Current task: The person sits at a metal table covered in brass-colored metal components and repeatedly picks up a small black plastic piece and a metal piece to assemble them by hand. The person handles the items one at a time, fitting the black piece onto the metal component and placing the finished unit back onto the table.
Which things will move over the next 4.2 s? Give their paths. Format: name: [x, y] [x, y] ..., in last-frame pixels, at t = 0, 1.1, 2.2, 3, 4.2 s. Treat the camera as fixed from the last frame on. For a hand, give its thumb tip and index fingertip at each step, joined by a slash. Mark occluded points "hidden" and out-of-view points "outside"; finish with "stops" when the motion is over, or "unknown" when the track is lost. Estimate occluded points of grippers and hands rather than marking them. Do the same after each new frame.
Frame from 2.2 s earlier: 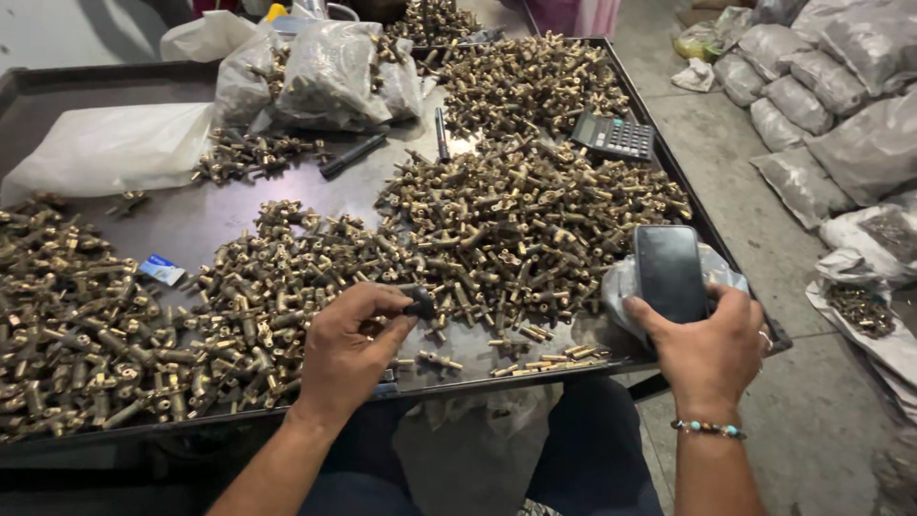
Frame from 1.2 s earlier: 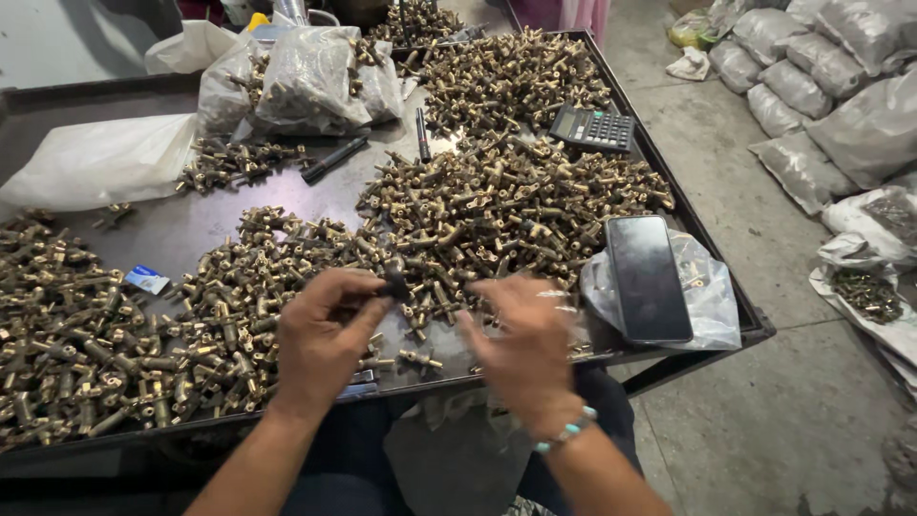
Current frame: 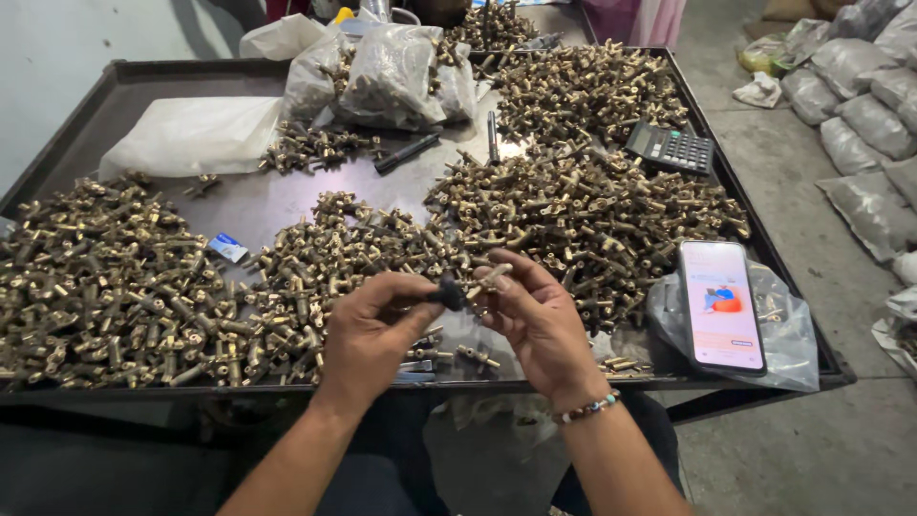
small round black piece: [450, 294] [454, 302] [426, 293] [431, 298] [424, 284]
brass valve stem: [489, 278] [485, 299] [522, 293] hidden hidden
left hand: [437, 307]/[434, 292] [440, 315]/[442, 297] [416, 310]/[411, 294] [419, 313]/[416, 297] [411, 302]/[410, 285]
right hand: [505, 282]/[499, 263] [493, 309]/[492, 297] [546, 267]/[538, 265] [493, 289]/[489, 287] [484, 271]/[474, 271]

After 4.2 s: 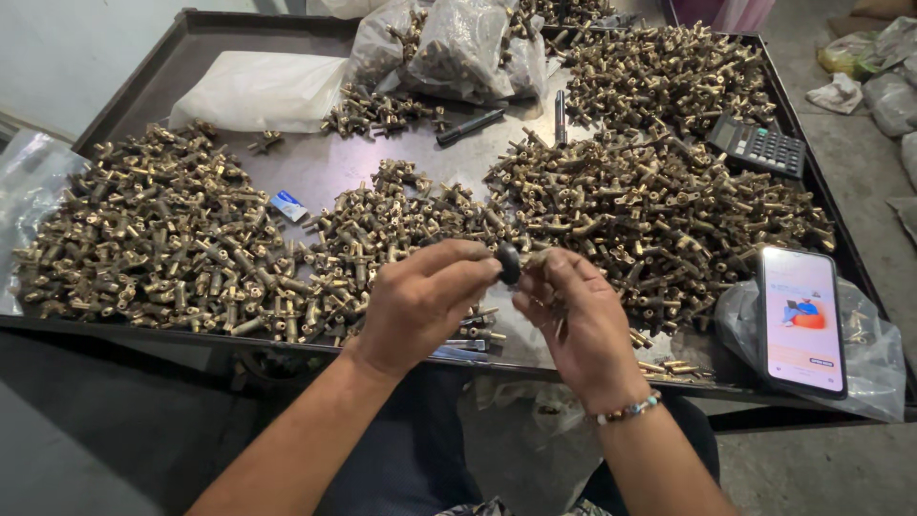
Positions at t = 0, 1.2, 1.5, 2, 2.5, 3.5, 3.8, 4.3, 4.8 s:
small round black piece: [509, 264] [491, 279] [507, 287] [517, 290] [512, 289] [485, 257] [483, 262] [507, 270] [516, 288]
left hand: [492, 280]/[495, 263] [477, 291]/[475, 276] [492, 301]/[495, 285] [496, 306]/[494, 290] [501, 299]/[501, 281] [474, 265]/[470, 254] [472, 275]/[470, 258] [488, 283]/[491, 265] [497, 297]/[501, 280]
right hand: [561, 258]/[548, 257] [545, 284]/[538, 280] [565, 296]/[554, 282] [549, 298]/[545, 288] [545, 295]/[543, 292] [484, 313]/[490, 302] [518, 321]/[508, 306] [562, 278]/[560, 272] [541, 304]/[539, 290]

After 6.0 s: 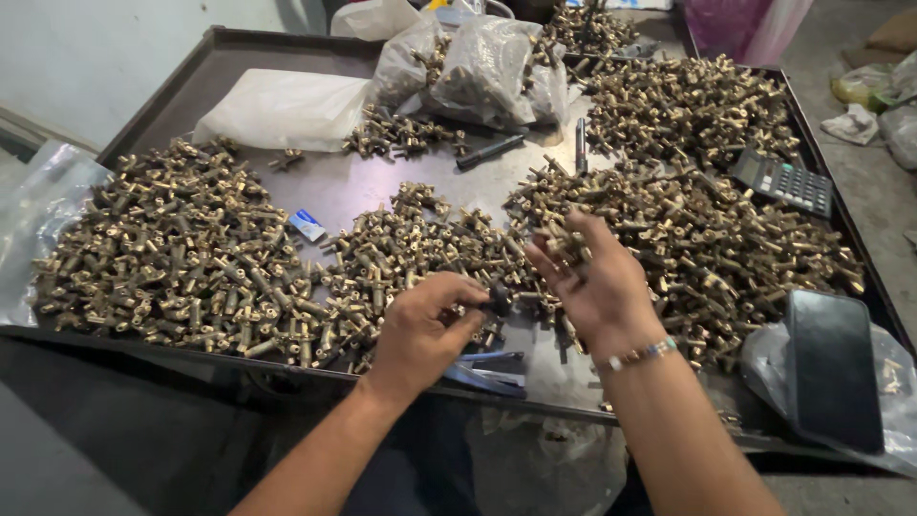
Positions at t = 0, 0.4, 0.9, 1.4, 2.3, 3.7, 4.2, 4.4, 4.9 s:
small round black piece: [499, 300] [488, 304] [486, 299] [485, 297] [483, 291] [523, 302] [512, 266] [498, 265] [505, 276]
brass valve stem: hidden hidden hidden hidden hidden [550, 301] [570, 262] hidden hidden
left hand: [479, 315]/[480, 296] [466, 320]/[467, 301] [465, 316]/[466, 298] [464, 315]/[465, 296] [466, 308]/[465, 293] [509, 307]/[513, 290] [502, 277]/[499, 262] [486, 277]/[478, 262] [490, 291]/[488, 274]
right hand: [581, 218]/[572, 225] [462, 123]/[471, 116] [482, 232]/[484, 217] [476, 234]/[490, 220] [484, 224]/[490, 213] [547, 319]/[552, 290] [596, 255]/[588, 249] [533, 283]/[533, 278] [533, 305]/[538, 299]

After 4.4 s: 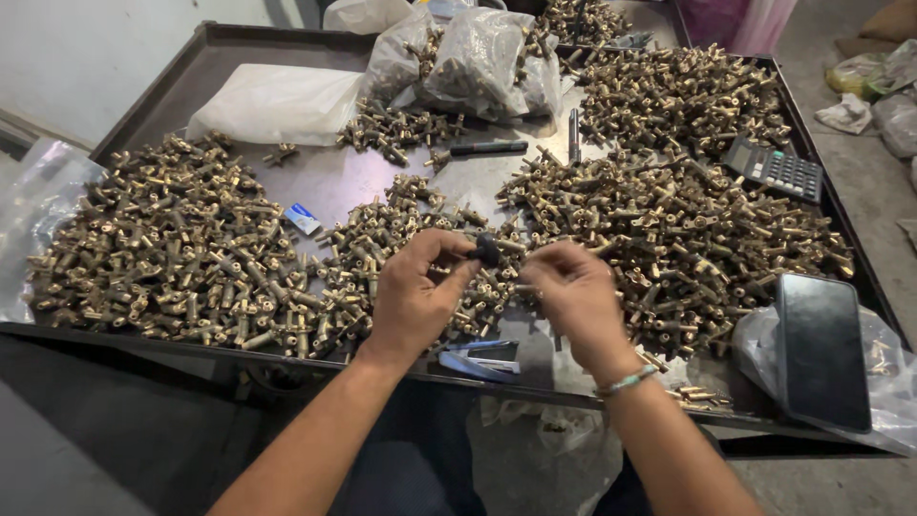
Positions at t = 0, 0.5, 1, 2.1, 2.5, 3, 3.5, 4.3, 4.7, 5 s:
small round black piece: [487, 251] [494, 262] [525, 286] [514, 285] [516, 273] [478, 249] [473, 254] [482, 263] [495, 269] [494, 245]
brass valve stem: hidden [522, 287] [545, 292] [542, 289] [541, 272] hidden hidden hidden hidden hidden
brass valve stem: hidden hidden hidden hidden hidden hidden hidden hidden [522, 286] [525, 248]
left hand: [476, 263]/[467, 248] [479, 277]/[478, 260] [508, 296]/[508, 276] [494, 283]/[497, 272] [500, 284]/[499, 271] [462, 263]/[462, 247] [457, 268]/[454, 249] [467, 274]/[463, 255] [481, 281]/[478, 265] [482, 261]/[482, 246]
right hand: [523, 269]/[523, 265] [523, 291]/[528, 285] [562, 289]/[544, 292] [547, 295]/[537, 280] [550, 267]/[537, 279] [498, 282]/[495, 276] [445, 325]/[458, 303] [488, 321]/[487, 306] [514, 294]/[508, 282] [539, 247]/[532, 235]

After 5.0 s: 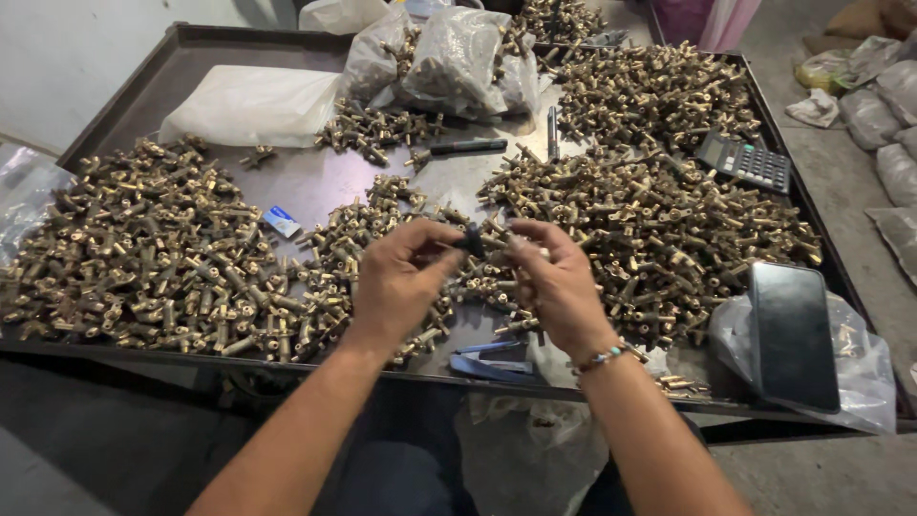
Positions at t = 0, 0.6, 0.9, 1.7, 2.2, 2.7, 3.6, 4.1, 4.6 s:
small round black piece: [473, 241] [451, 248] [458, 265] [469, 286] [429, 256] [404, 253] [443, 263] [513, 264] [504, 256]
brass valve stem: [504, 244] [474, 252] [484, 266] [490, 284] [537, 273] hidden hidden hidden hidden
brass valve stem: hidden hidden hidden hidden hidden hidden [477, 264] [529, 264] [519, 263]
left hand: [461, 257]/[461, 241] [437, 262]/[437, 245] [443, 282]/[445, 262] [454, 302]/[452, 287] [420, 270]/[408, 258] [398, 269]/[384, 255] [433, 277]/[424, 261] [497, 274]/[498, 260] [488, 265]/[488, 249]
right hand: [518, 242]/[511, 230] [476, 260]/[469, 243] [479, 280]/[475, 266] [492, 282]/[489, 286] [544, 242]/[537, 250] [425, 308]/[428, 288] [488, 252]/[488, 267] [541, 266]/[528, 269] [522, 274]/[515, 264]

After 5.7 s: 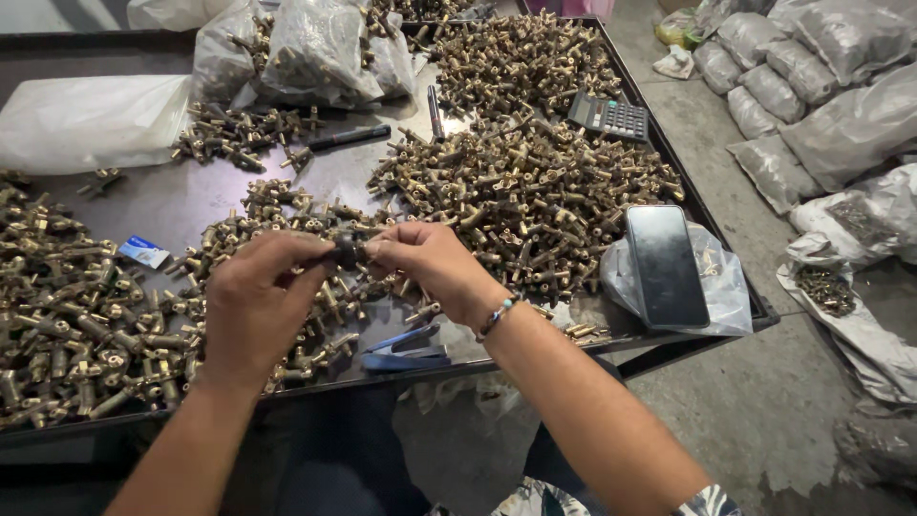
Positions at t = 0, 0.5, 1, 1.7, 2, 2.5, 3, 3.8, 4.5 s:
small round black piece: [347, 249] [324, 252] [342, 266] [338, 259] [338, 250] [363, 267] [362, 266] [353, 270] [367, 273]
brass valve stem: [372, 248] [433, 245] [301, 114] hidden hidden hidden hidden hidden hidden
brass valve stem: hidden hidden hidden [363, 230] [368, 239] [389, 263] [385, 261] hidden hidden
brass valve stem: hidden hidden hidden hidden hidden hidden hidden [411, 315] [407, 261]
left hand: [327, 265]/[325, 247] [315, 265]/[302, 254] [331, 274]/[321, 264] [328, 269]/[317, 262] [329, 261]/[319, 248] [347, 280]/[341, 262] [350, 279]/[347, 262] [339, 283]/[334, 267] [355, 285]/[355, 267]
right hand: [371, 246]/[370, 254] [444, 215]/[434, 223] [353, 63]/[354, 79] [368, 236]/[368, 217] [379, 246]/[380, 226] [389, 267]/[378, 254] [384, 254]/[387, 256] [433, 322]/[420, 309] [421, 256]/[413, 249]

